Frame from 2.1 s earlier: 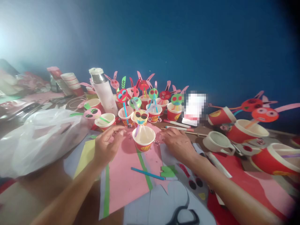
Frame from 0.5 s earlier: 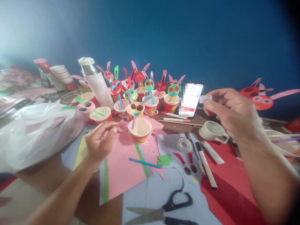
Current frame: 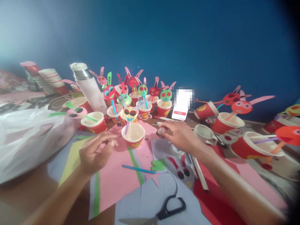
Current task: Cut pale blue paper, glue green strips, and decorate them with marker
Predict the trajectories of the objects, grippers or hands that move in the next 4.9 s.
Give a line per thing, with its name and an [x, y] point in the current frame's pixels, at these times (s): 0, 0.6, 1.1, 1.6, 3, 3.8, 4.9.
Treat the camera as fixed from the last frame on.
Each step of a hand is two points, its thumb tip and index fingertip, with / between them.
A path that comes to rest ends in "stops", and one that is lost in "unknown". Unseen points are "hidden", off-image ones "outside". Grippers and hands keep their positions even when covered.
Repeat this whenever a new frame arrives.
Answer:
small translucent cap: [161, 130] [157, 136] stops
green paper strips: [158, 165] [158, 165] [158, 165] [158, 166] [151, 165] [140, 156] [140, 153]
white marker with black cap: [200, 173] [200, 173] [200, 173] [200, 173] [200, 173] [200, 173] [213, 153]
left hand: [113, 143]/[116, 139] [113, 142]/[118, 139] [117, 145]/[123, 145] [142, 169]/[149, 172] [148, 167]/[146, 170] [134, 156]/[136, 160] [198, 218]/[190, 195]
right hand: [163, 130]/[160, 129] [163, 133]/[158, 128] [161, 151]/[160, 155] [159, 167]/[158, 165] [155, 165]/[152, 167] [172, 148]/[170, 152] [211, 160]/[201, 160]

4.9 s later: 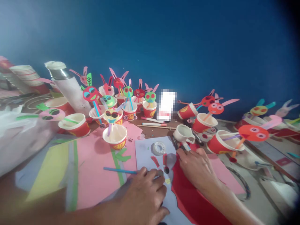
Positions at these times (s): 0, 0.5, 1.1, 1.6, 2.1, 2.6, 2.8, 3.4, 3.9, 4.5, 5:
pale blue paper bunny face with red ears: [163, 171] [163, 171] [156, 177] [137, 159] [127, 155] [124, 161] [124, 161] [124, 163] [126, 163] [124, 164] [126, 163]
white marker with black cap: [186, 152] [188, 168] stops
left hand: [172, 214]/[167, 193] [155, 205]/[155, 197] [140, 172]/[142, 179] [135, 160]/[134, 165] [128, 156]/[129, 160] [132, 159]/[129, 163] [133, 159]/[129, 163] [132, 157]/[129, 161] [127, 154]/[126, 159] [131, 156]/[127, 162] [128, 157]/[129, 160]
right hand: [188, 158]/[180, 158] [166, 168]/[168, 172] [165, 173]/[167, 178] [148, 157]/[156, 160] [138, 150]/[144, 156] [136, 158]/[142, 162] stops

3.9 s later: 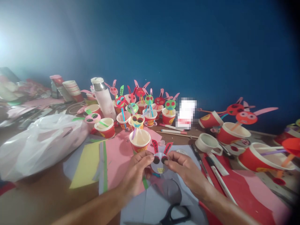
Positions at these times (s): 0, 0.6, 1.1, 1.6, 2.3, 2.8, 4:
pale blue paper bunny face with red ears: [160, 162] [159, 163] [159, 162] [161, 161] [162, 159] [109, 209] [158, 157]
left hand: [153, 157]/[153, 161] [158, 158]/[154, 164] [155, 159]/[155, 162] [157, 160]/[154, 163] [159, 160]/[158, 162] [118, 192]/[113, 206] [153, 167]/[153, 172]
right hand: [164, 160]/[170, 166] [163, 161]/[170, 167] [163, 160]/[169, 166] [165, 159]/[170, 165] [171, 150]/[169, 162] [170, 152]/[173, 162] [182, 157]/[181, 145]

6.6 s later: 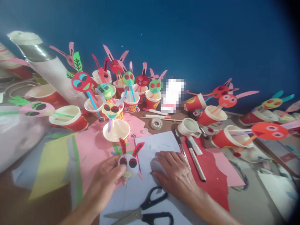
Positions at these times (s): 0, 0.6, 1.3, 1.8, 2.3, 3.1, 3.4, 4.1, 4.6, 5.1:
pale blue paper bunny face with red ears: [128, 166] [126, 166] [120, 169] [101, 165] [84, 162] [89, 164] stops
small pale blue paper sheet: [155, 148] [155, 148] [155, 148] [155, 148] [155, 148] [158, 150] [158, 150] [155, 154] stops
left hand: [128, 163]/[128, 167] [126, 164]/[125, 169] [118, 167]/[120, 171] unknown
right hand: [156, 168]/[155, 160] [159, 149]/[154, 147] [158, 146]/[156, 147] [158, 145]/[154, 147] [157, 141]/[156, 146] [162, 145]/[159, 148] [164, 147]/[159, 151] [160, 158]/[162, 166] [148, 170]/[151, 178] [147, 171]/[150, 179]

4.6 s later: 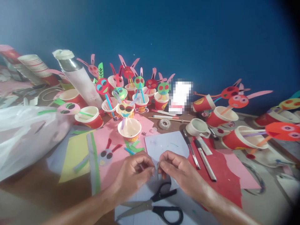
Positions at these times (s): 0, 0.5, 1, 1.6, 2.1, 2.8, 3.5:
left hand: [155, 169]/[153, 171] [156, 172]/[153, 173] [155, 169]/[152, 172] [154, 170]/[152, 173] [155, 170]/[158, 176] [121, 172]/[115, 192] [132, 182]/[137, 186]
right hand: [159, 161]/[162, 169] [158, 162]/[161, 170] [157, 164]/[160, 171] [156, 165]/[157, 171] [175, 173]/[176, 178] [206, 183]/[206, 190] [175, 181]/[185, 184]

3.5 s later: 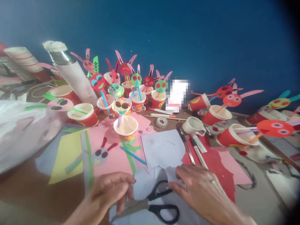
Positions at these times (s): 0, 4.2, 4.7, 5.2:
small pale blue paper sheet: [163, 149] hidden outside [142, 141]
right hand: [171, 179]/[182, 182] [200, 151]/[197, 149] unknown

